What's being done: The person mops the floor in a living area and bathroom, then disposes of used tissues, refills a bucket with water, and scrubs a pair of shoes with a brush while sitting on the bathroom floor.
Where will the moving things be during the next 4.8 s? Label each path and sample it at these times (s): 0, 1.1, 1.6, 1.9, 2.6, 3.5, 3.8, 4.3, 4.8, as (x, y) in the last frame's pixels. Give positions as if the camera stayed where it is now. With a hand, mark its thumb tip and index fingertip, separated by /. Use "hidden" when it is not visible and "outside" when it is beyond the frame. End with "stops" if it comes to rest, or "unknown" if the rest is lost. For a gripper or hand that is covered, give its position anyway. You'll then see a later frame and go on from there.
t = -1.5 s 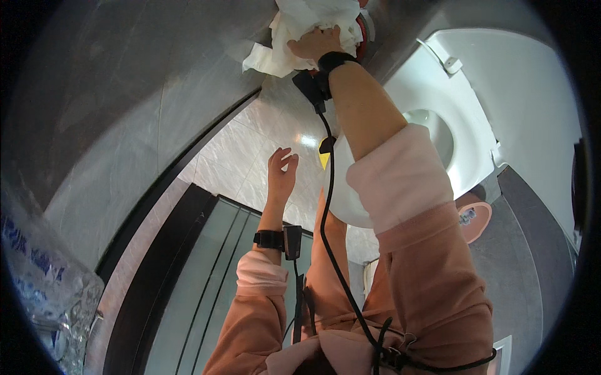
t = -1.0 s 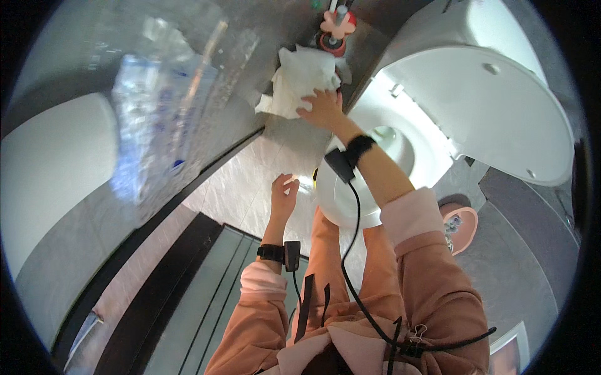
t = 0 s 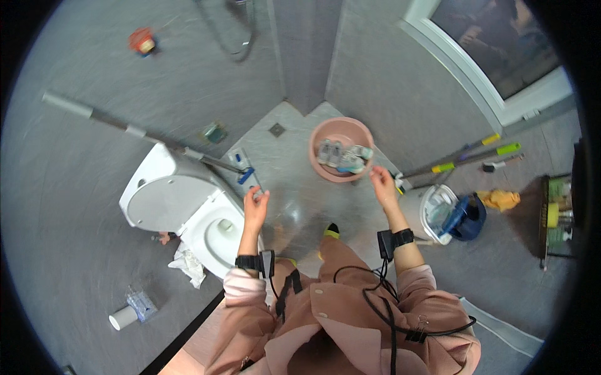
white-framed window: (493, 47) (493, 47) (518, 16) (519, 18) (505, 22) (479, 15) (479, 15) (479, 15) hidden
left hand: (265, 193)/(258, 188) outside outside outside outside (411, 54)/(415, 31) (438, 103)/(448, 82) (430, 272)/(438, 273) (357, 346)/(355, 349)

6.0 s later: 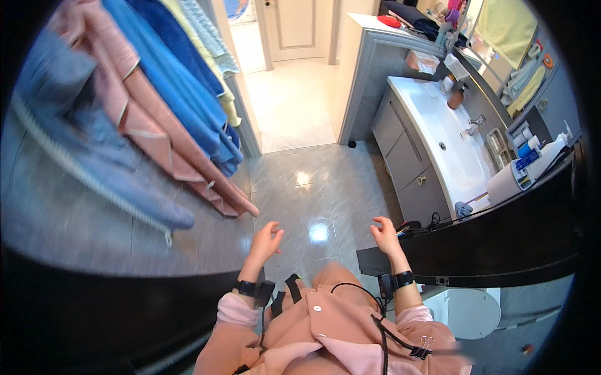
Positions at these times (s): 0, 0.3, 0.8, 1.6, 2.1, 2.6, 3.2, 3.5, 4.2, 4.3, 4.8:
left hand: (283, 232)/(279, 225) (303, 170)/(301, 167) (278, 103)/(275, 104) (272, 55)/(269, 58) (250, 50)/(247, 53) (229, 47)/(227, 51) (203, 64)/(204, 70) (180, 68)/(181, 73) (146, 81)/(146, 86) (142, 84)/(143, 89) (119, 98)/(119, 103)
right hand: (372, 228)/(375, 219) (385, 196)/(388, 193) (339, 100)/(340, 98) (325, 63)/(327, 64) (292, 42)/(293, 43) (274, 39)/(275, 40) (217, 41)/(216, 44) (203, 45)/(202, 46) (161, 61)/(161, 63) (151, 66)/(152, 68) (138, 77)/(141, 79)

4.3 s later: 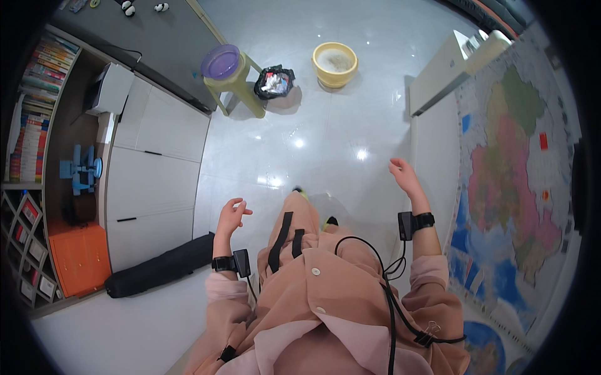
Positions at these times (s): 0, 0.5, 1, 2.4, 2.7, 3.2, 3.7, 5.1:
yellow plastic bucket: (334, 64) (334, 64) (334, 64) (334, 64) (334, 64) (334, 62) (335, 62) (339, 94)
left hand: (245, 200)/(242, 198) (266, 93)/(264, 95) (291, 58)/(287, 61) (307, 81)/(304, 84) (307, 78)/(304, 81) (305, 77)/(300, 75) (309, 76)/(308, 76) (309, 37)/(307, 39)
right hand: (391, 165)/(392, 161) (379, 108)/(383, 113) (367, 77)/(366, 86) (346, 76)/(349, 69) (341, 80)/(342, 77) (340, 80)/(341, 80) (350, 77)/(354, 74) (332, 114)/(328, 111)

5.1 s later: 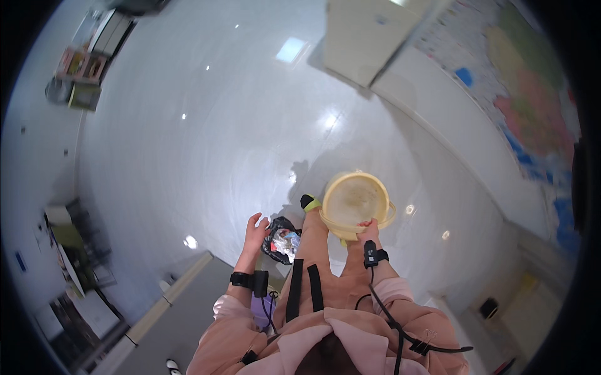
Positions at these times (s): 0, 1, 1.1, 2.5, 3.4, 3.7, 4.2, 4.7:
yellow plastic bucket: (356, 203) (424, 293) (425, 293) (480, 309) (453, 340) (444, 347) (425, 356) outside
left hand: (266, 219)/(261, 215) (515, 211)/(509, 202) (523, 217)/(518, 208) (527, 298)/(526, 293) (480, 355)/(479, 352) (456, 373)/(455, 370) outside outside
right hand: (371, 217)/(370, 223) (420, 305)/(419, 302) (422, 309)/(421, 305) (475, 313)/(476, 310) (450, 343)/(451, 342) (444, 348)/(446, 346) (423, 357)/(426, 356) outside

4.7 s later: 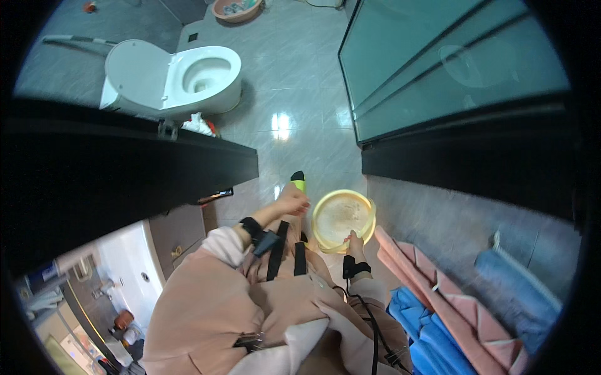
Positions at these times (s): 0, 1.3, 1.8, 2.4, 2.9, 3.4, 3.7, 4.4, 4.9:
yellow plastic bucket: (343, 220) (253, 64) (225, 49) (222, 45) (218, 46) (213, 48) stops
left hand: (308, 199)/(309, 203) (255, 36)/(259, 45) (218, 21)/(223, 29) (215, 22)/(221, 31) (208, 25)/(214, 33) (201, 27)/(207, 37) (198, 31)/(203, 41) (186, 40)/(192, 46) (183, 43)/(189, 49)
right hand: (352, 229)/(351, 230) (295, 76)/(294, 75) (266, 52)/(266, 54) (252, 36)/(255, 39) (241, 35)/(244, 38) (228, 36)/(231, 39) (216, 39)/(217, 41) (201, 47)/(202, 49) (201, 49)/(203, 50)

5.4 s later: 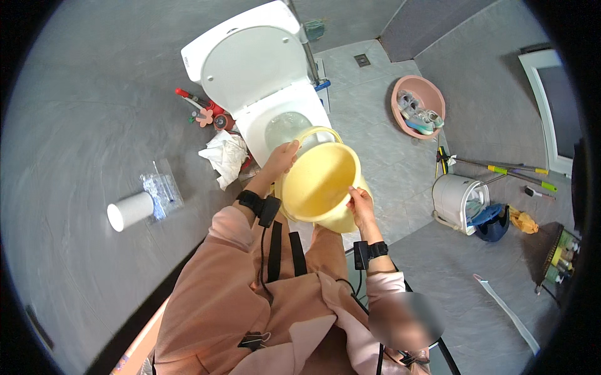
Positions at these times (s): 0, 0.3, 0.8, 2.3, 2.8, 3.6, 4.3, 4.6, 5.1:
yellow plastic bucket: (322, 185) (373, 193) (432, 180) (427, 22) (424, 4) outside stops
left hand: (298, 141)/(300, 152) (351, 155)/(352, 163) (404, 138)/(390, 115) (415, 39)/(412, 42) (403, 14)/(403, 18) (412, 1)/(411, 4) stops
right hand: (351, 186)/(350, 191) (393, 211)/(392, 213) (449, 209)/(446, 208) outside unknown

